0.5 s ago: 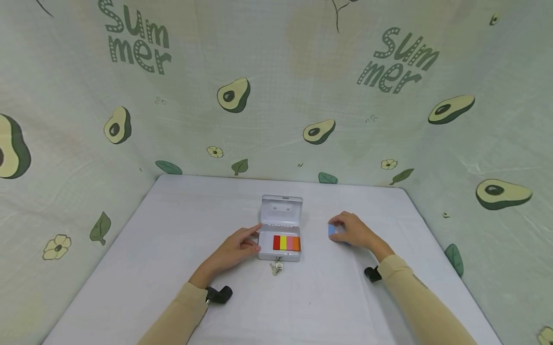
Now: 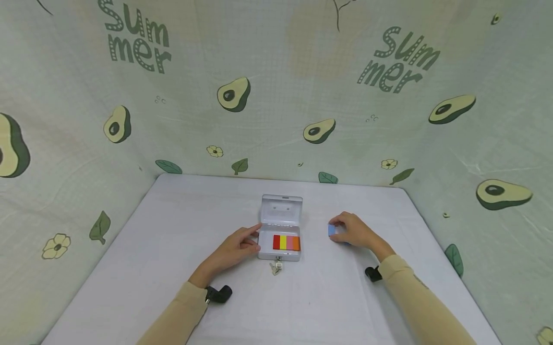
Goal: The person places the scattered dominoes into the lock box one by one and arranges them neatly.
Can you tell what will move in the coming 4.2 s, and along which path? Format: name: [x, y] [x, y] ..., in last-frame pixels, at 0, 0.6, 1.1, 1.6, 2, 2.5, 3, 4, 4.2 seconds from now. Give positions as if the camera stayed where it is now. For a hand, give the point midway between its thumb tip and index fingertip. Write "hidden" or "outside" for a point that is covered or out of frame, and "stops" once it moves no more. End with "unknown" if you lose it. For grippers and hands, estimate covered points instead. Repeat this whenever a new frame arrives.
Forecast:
light blue domino: [332, 230] [332, 230] [327, 229] [319, 228] [307, 228] [295, 232] [286, 235] [276, 237] [275, 238]
right hand: [334, 232] [334, 232] [331, 231] [320, 230] [308, 232] [295, 236] [286, 239] [276, 241] [274, 241]

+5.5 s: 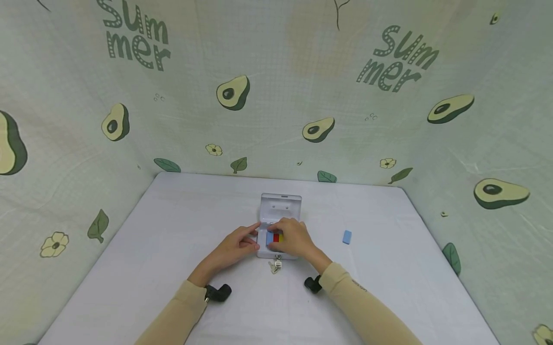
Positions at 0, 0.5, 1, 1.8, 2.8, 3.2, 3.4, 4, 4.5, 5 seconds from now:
right hand: [268, 241] [268, 241] [268, 242] [268, 243] [267, 244] [268, 244] [269, 243] [284, 236] [306, 231] [329, 232]

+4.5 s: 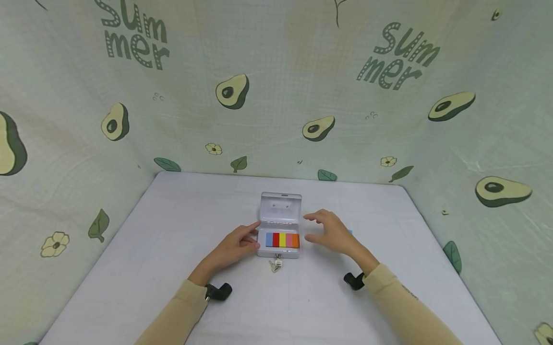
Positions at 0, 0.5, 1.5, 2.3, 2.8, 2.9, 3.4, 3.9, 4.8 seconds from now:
light blue domino: [350, 232] [349, 233] [348, 235] [346, 235] [339, 233] [336, 233] [321, 230] [305, 228] [283, 231]
right hand: [307, 230] [329, 231] [350, 237] [349, 239] [342, 236] [339, 236] [324, 233] [306, 232] [282, 235]

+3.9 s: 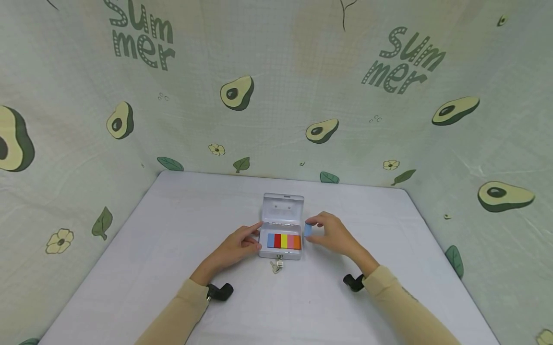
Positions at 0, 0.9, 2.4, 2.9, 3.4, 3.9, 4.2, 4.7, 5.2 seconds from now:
light blue domino: [308, 230] [285, 232] [270, 235] [267, 237] stops
right hand: [308, 234] [284, 237] [269, 239] [267, 241] stops

